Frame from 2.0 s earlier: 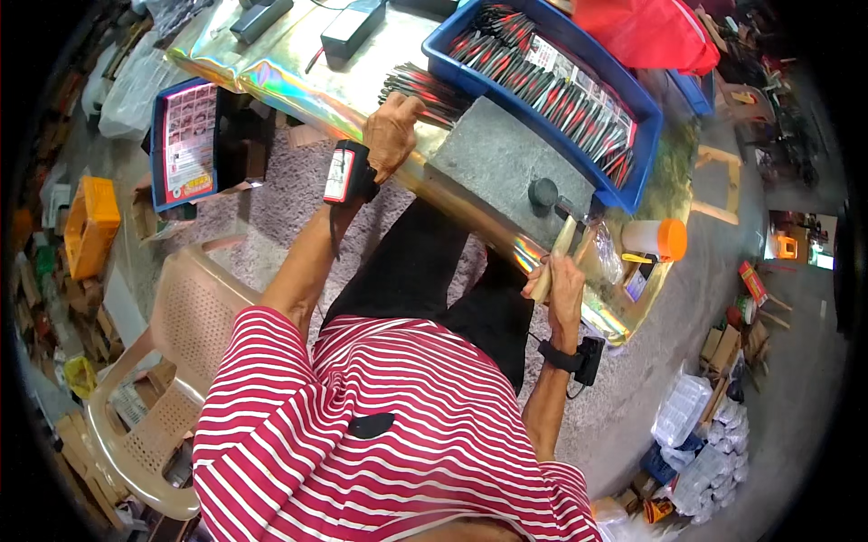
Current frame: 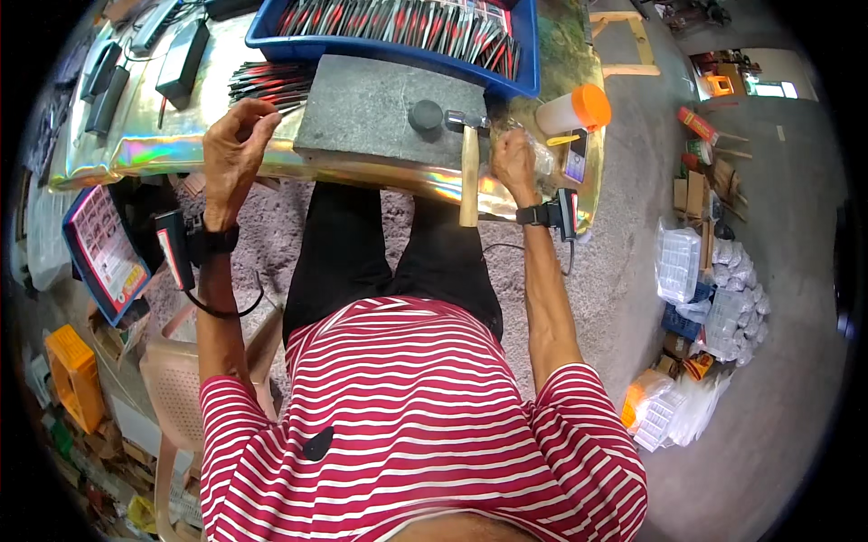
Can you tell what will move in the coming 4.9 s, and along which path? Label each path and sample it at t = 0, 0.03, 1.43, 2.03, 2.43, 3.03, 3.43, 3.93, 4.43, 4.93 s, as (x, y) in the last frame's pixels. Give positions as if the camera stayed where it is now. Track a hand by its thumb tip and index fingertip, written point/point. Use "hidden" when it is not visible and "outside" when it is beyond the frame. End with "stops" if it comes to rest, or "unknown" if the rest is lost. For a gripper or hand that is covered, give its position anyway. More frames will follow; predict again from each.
red and black tweezers: (281, 115) (286, 114) (356, 101) (372, 113) (394, 131) (393, 137) (394, 113) (418, 91) stops
left hand: (274, 115)/(272, 113) (279, 115)/(277, 113) (370, 111)/(361, 109) (392, 113)/(404, 115) (401, 127)/(423, 127) (404, 132)/(422, 127) (418, 120)/(424, 121) (429, 104)/(427, 101) stops
right hand: (503, 137)/(505, 141) (502, 137)/(505, 141) (499, 145)/(501, 148) (486, 132)/(482, 132) (463, 134)/(460, 133) (453, 139)/(454, 142) (444, 144)/(436, 141) (470, 157)/(461, 141) (505, 183)/(498, 171) (490, 184)/(483, 175)

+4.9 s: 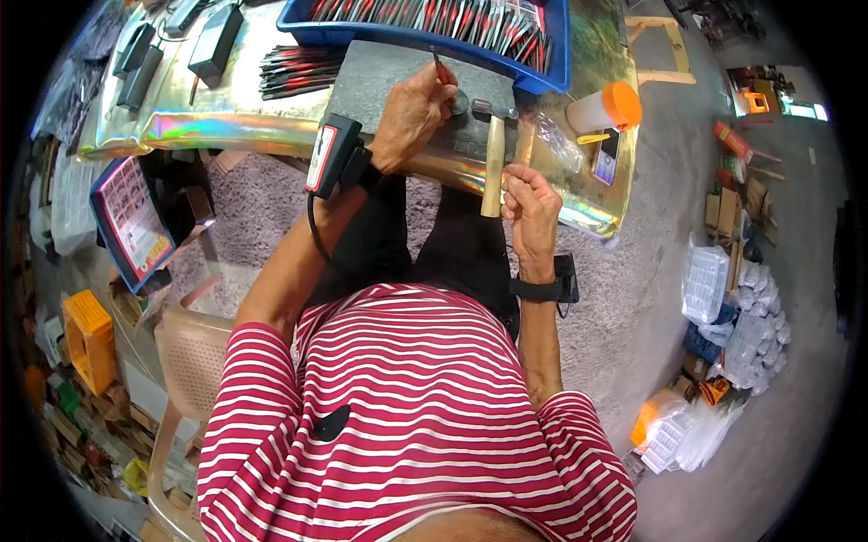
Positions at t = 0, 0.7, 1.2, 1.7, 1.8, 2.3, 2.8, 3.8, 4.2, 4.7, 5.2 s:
wooden-handled hammer: (495, 153) (495, 153) (502, 154) (530, 121) (533, 117) (557, 112) (568, 121) (492, 156) stops
red and black tweezers: (443, 75) (458, 78) (470, 91) (472, 92) (476, 91) (477, 94) (475, 96) (399, 4) hidden hidden hidden
left hand: (454, 86)/(454, 87) (459, 89)/(459, 88) (463, 100)/(463, 96) (465, 102)/(470, 94) (466, 102)/(471, 93) (464, 101)/(475, 89) (467, 106)/(473, 100) (405, 9)/(392, 7) (400, 10)/(392, 1) (281, 76)/(282, 71) (308, 96)/(310, 85)
right hand: (515, 177)/(509, 168) (512, 174)/(502, 172) (505, 161)/(493, 170) (554, 154)/(562, 149) (558, 154)/(568, 145) (572, 147)/(580, 150) (565, 153)/(568, 159) (524, 163)/(512, 177) (534, 138)/(531, 138) (533, 125)/(537, 134) (535, 120)/(546, 124)

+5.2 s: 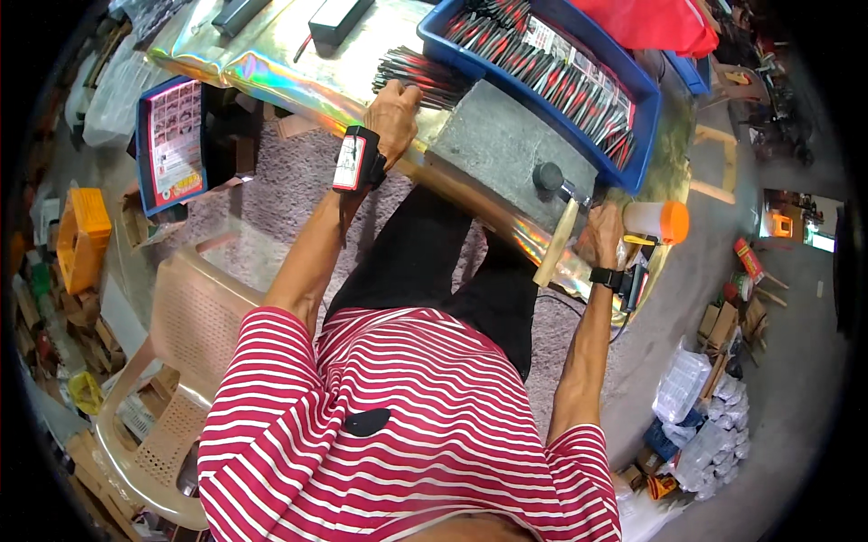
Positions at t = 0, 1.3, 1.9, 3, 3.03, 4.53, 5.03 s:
red and black tweezers: hidden hidden (385, 106) (518, 181) (517, 181) (547, 143) (551, 145)
left hand: (410, 106)/(416, 97) (414, 117)/(392, 108) (399, 111)/(383, 93) (532, 189)/(536, 188) (532, 189)/(536, 188) (553, 159)/(552, 158) (553, 162)/(550, 159)
right hand: (593, 205)/(601, 211) (598, 225)/(597, 224) (577, 219)/(577, 214) (555, 226)/(556, 216) (554, 226)/(555, 216) (579, 250)/(579, 240) (571, 254)/(570, 245)

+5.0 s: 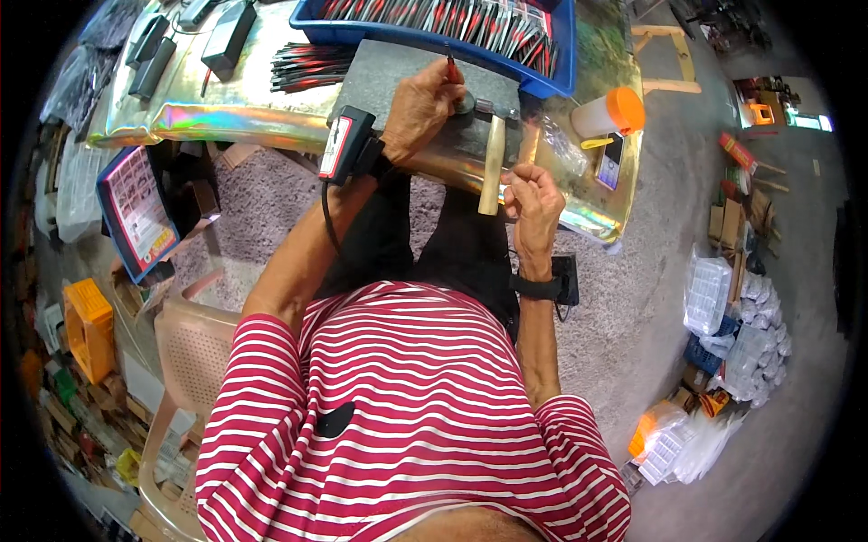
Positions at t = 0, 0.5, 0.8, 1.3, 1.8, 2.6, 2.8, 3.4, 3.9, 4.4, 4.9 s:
wooden-handled hammer: (495, 154) (495, 154) (495, 154) (494, 155) (515, 147) (572, 104) (621, 120) (506, 150) (497, 152) stops
red and black tweezers: (453, 73) (454, 72) (454, 72) (467, 79) (475, 92) (479, 93) (485, 95) (474, 87) outside hidden hidden
left hand: (461, 89)/(458, 86) (465, 88)/(460, 87) (463, 87)/(461, 86) (463, 93)/(462, 86) (468, 100)/(469, 95) (471, 103)/(474, 95) (477, 103)/(482, 95) (467, 99)/(471, 86) (440, 5)/outside (431, 18)/(428, 2) (291, 90)/(290, 83)
right hand: (519, 176)/(518, 169) (512, 177)/(512, 169) (510, 177)/(509, 170) (503, 168)/(496, 174) (520, 158)/(505, 169) (575, 140)/(580, 137) (602, 155)/(604, 142) (511, 159)/(496, 171) (500, 166)/(498, 190) (533, 139)/(529, 141) (533, 131)/(533, 131)

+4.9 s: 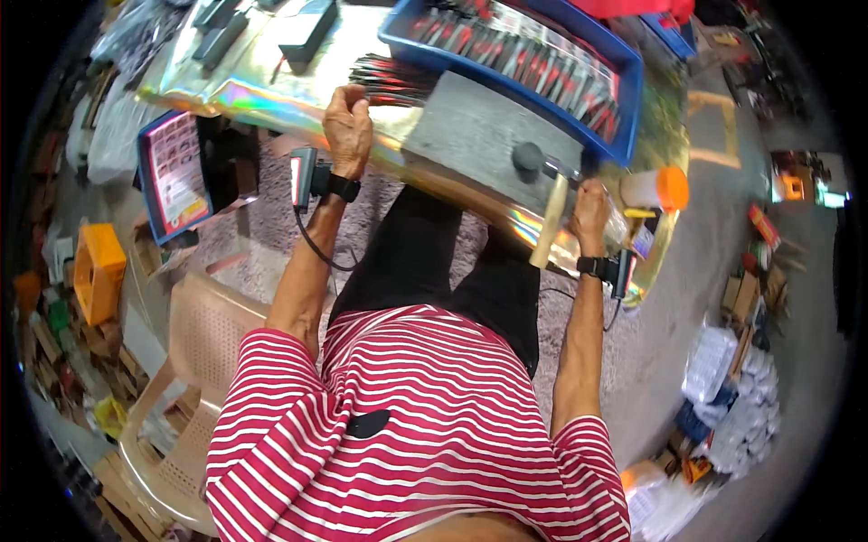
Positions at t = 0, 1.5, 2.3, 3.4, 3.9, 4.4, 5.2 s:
red and black tweezers: hidden hidden (426, 122) (498, 199) (480, 180) (476, 162) (519, 120)
left hand: (363, 101)/(363, 93) (381, 115)/(383, 106) (411, 128)/(419, 123) (484, 202)/(494, 198) (476, 177)/(480, 165) (516, 183)/(519, 175) (533, 144)/(530, 139)
right hand: (582, 186)/(582, 187) (588, 206)/(587, 203) (604, 193)/(601, 187) (556, 183)/(549, 181) (535, 190)/(528, 192) (528, 191)/(522, 193) (541, 195)/(533, 171)

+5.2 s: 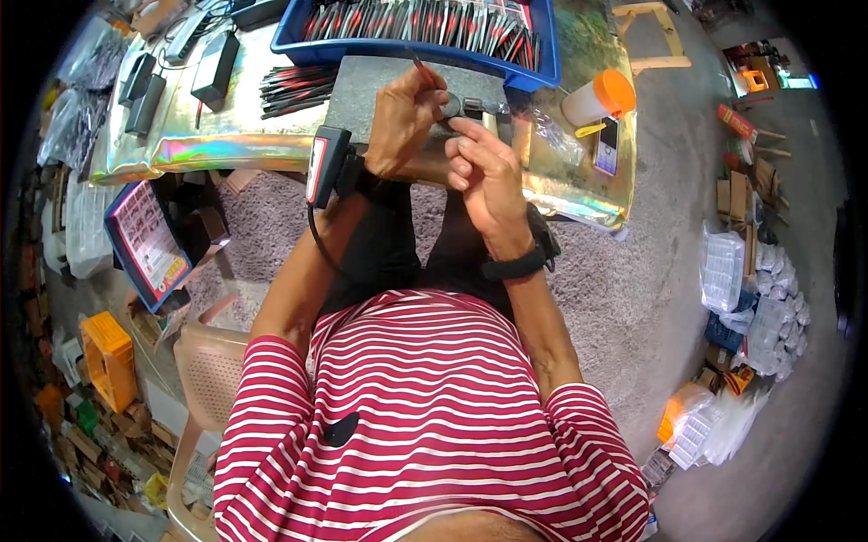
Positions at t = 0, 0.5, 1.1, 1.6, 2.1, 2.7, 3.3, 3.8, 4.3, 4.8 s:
wooden-handled hammer: (491, 142) (491, 142) (491, 142) (496, 150) (533, 117) (544, 108) (549, 125) (488, 154) stops
red and black tweezers: (426, 76) (428, 78) (437, 82) (461, 94) (464, 93) (462, 96) (464, 97) (413, 5) hidden hidden
left hand: (447, 94)/(443, 91) (446, 96)/(445, 95) (445, 99)/(447, 95) (447, 106)/(452, 99) (452, 104)/(457, 98) (458, 105)/(458, 99) (460, 107)/(459, 99) (413, 27)/(414, 11) (393, 25)/(391, 10) (324, 41)/(321, 27)
right hand: (468, 140)/(456, 120) (525, 177)/(516, 162) (516, 178)/(507, 174) (496, 160)/(484, 168) (540, 148)/(555, 146) (549, 145)/(562, 135) (538, 147)/(539, 156) (491, 158)/(476, 177) (521, 150)/(515, 166) (530, 117)/(534, 122)

